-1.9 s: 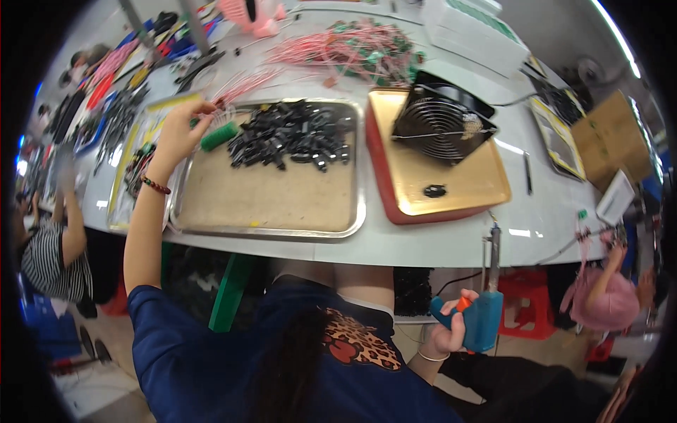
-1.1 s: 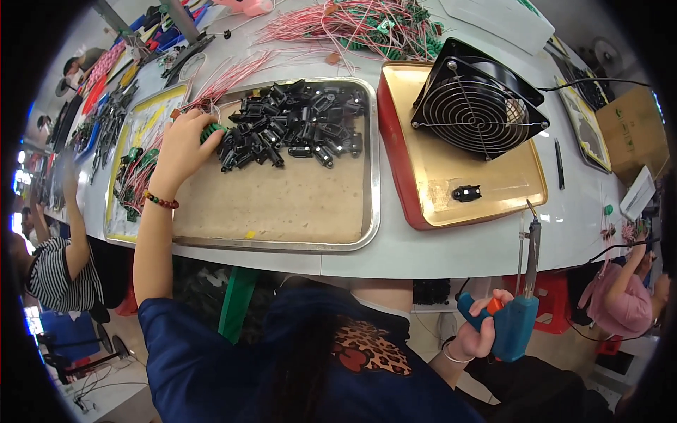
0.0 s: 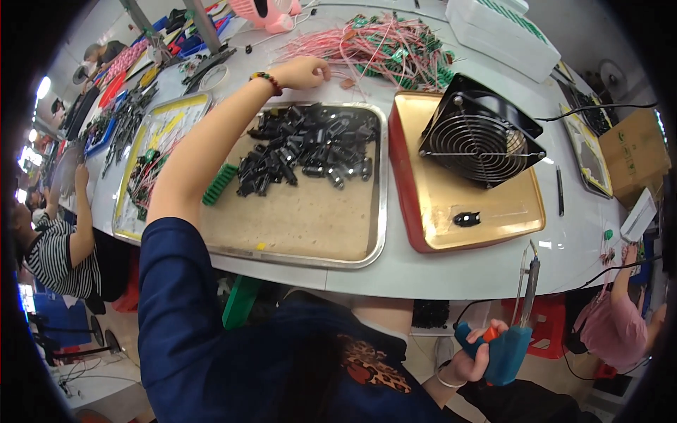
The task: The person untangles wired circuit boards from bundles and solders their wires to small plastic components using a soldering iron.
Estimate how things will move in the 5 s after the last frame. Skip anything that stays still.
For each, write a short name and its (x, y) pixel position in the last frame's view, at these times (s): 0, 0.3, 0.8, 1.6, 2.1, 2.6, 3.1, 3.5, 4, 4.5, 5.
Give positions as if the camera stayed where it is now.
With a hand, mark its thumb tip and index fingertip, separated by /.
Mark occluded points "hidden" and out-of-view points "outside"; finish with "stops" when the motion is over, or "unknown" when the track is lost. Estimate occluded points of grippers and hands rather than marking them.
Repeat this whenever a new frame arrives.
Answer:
wired circuit board with green disc: (347, 82) (343, 57) (346, 68) (346, 68) (337, 68) (299, 190) (312, 187) (306, 203) (315, 187) (300, 183) (295, 204)
left hand: (320, 78)/(328, 77) (331, 58)/(339, 54) (264, 91)/(267, 84) (297, 106)/(299, 97) (330, 79)/(316, 76) (254, 224)/(251, 218) (283, 226)/(276, 216) (301, 195)/(317, 185) (321, 204)/(312, 187) (312, 197)/(305, 178) (284, 205)/(298, 184)

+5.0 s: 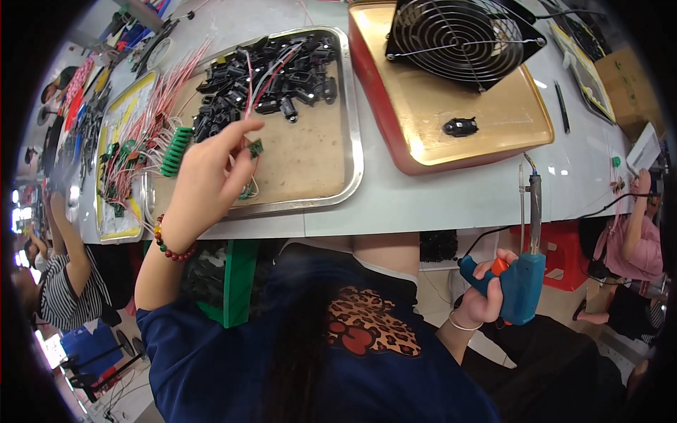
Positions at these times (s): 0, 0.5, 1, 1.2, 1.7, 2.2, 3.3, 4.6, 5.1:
blue soldering gun: (524, 276) (523, 273) (524, 279) (523, 282) (518, 277) (516, 286) (510, 289) (511, 290) (515, 281)
wired circuit board with green disc: (254, 148) (242, 162) (297, 134) (253, 183) (325, 101) (409, 98) (382, 94) (410, 105) (430, 86)
left hand: (242, 152)/(253, 126) (248, 170)/(236, 158) (307, 148)/(290, 131) (280, 182)/(252, 173) (342, 116)/(335, 132) (427, 110)/(404, 108) (391, 114)/(390, 104) (412, 117)/(411, 110) (457, 98)/(433, 100)
right hand: (493, 284)/(510, 251) (491, 281)/(508, 246) (492, 286)/(511, 253) (494, 287)/(514, 256) (487, 285)/(506, 252) (482, 291)/(501, 256) (472, 292)/(493, 257) (475, 294)/(494, 257) (485, 279)/(496, 256)

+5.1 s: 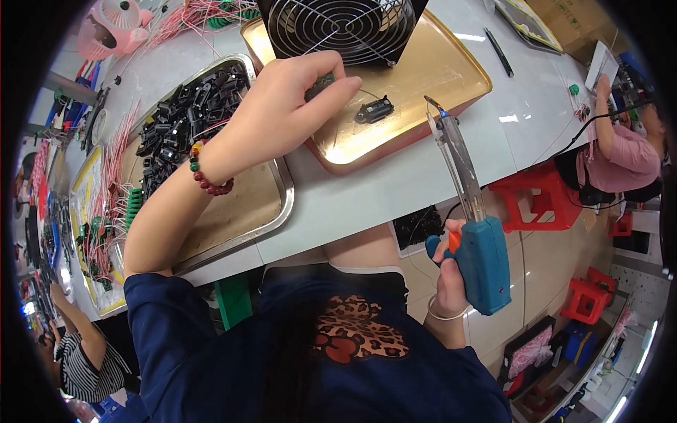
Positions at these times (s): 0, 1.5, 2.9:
wired circuit board with green disc: (322, 84) (337, 87) (327, 90)

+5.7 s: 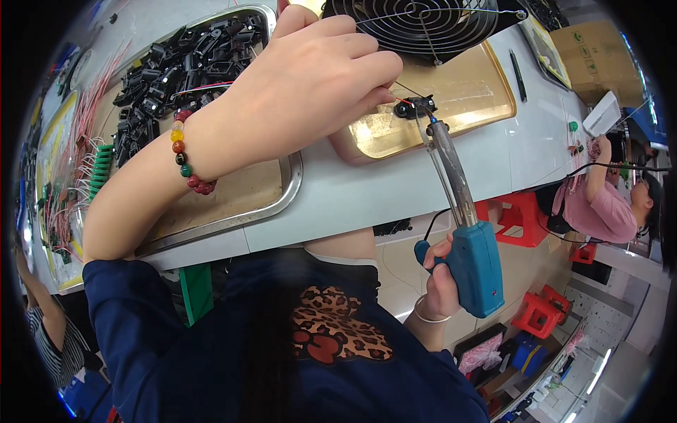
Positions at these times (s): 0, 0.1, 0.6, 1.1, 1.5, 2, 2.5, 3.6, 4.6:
blue soldering gun: (474, 252) (478, 253) (473, 254) (483, 260) (485, 263) (484, 260) (483, 240) (483, 249) (484, 254)
wired circuit board with green disc: (394, 91) (400, 92) (399, 92) (388, 89) (343, 56) (371, 27) hidden hidden hidden
small black plastic component: (415, 107) (415, 107) (415, 107) (415, 107) (410, 106) (386, 89) hidden hidden hidden
small black plastic component: hidden hidden hidden hidden hidden hidden hidden (147, 168) (344, 115)
left hand: (388, 95)/(380, 85) (391, 96)/(384, 86) (390, 95)/(384, 86) (378, 96)/(373, 82) (367, 85)/(374, 56) (360, 45)/(344, 13) unknown
right hand: (437, 269)/(451, 237) (441, 269)/(448, 241) (432, 269)/(456, 230) (441, 273)/(457, 227) (443, 275)/(458, 230) (448, 272)/(464, 231) (452, 253)/(465, 214) (449, 262)/(464, 223) (452, 263)/(467, 229)

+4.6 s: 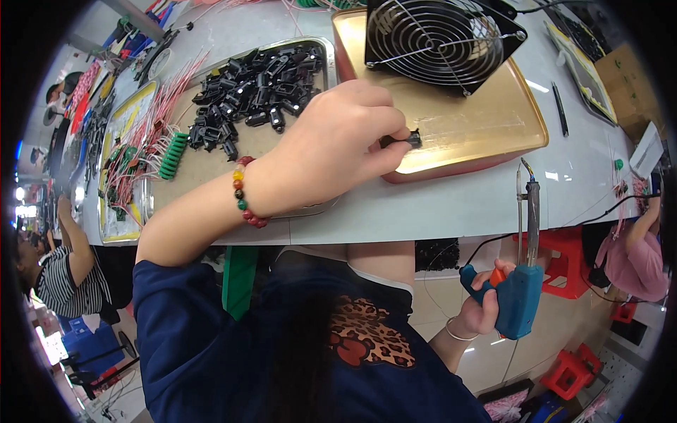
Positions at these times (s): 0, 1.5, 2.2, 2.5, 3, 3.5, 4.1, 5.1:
blue soldering gun: (520, 289) (511, 278) (518, 303) (522, 300) (527, 289) (528, 287) (526, 283) (525, 289)
small black plastic component: hidden (242, 162) (455, 124) (447, 128) (455, 134) (443, 132) stops
wired circuit board with green disc: hidden hidden hidden hidden hidden hidden (177, 128) (310, 149)
left hand: (397, 147)/(394, 134) (249, 175)/(243, 158) (440, 128)/(437, 112) (435, 131)/(428, 123) (450, 144)/(444, 129) (190, 131)/(184, 124) (185, 130)/(184, 127) (288, 167)/(283, 147)

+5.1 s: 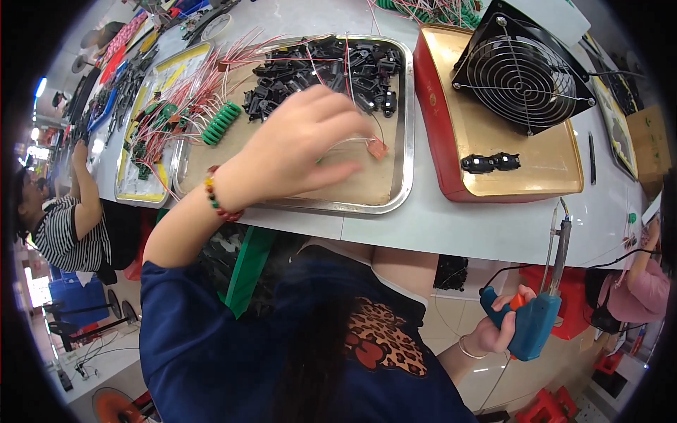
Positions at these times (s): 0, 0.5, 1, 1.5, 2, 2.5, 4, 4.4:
blue soldering gun: (536, 315) (533, 320) (530, 318) (528, 320) (528, 321) (527, 325) (521, 313) (519, 313)
wired circuit board with green disc: (377, 148) (372, 138) (390, 146) (394, 131) (385, 138) (386, 152) (419, 116) (419, 111)
left hand: (350, 160)/(351, 140) (368, 151)/(362, 141) (378, 154)/(380, 142) (388, 143)/(385, 129) (376, 149)/(369, 140) (383, 133)/(382, 153) (425, 125)/(423, 119) (422, 125)/(428, 127)
right hand: (509, 316)/(528, 288) (507, 320)/(527, 293) (505, 318)/(525, 293) (503, 320)/(521, 295) (504, 321)/(524, 297) (503, 324)/(522, 299) (491, 312)/(512, 285) (490, 312)/(510, 285)

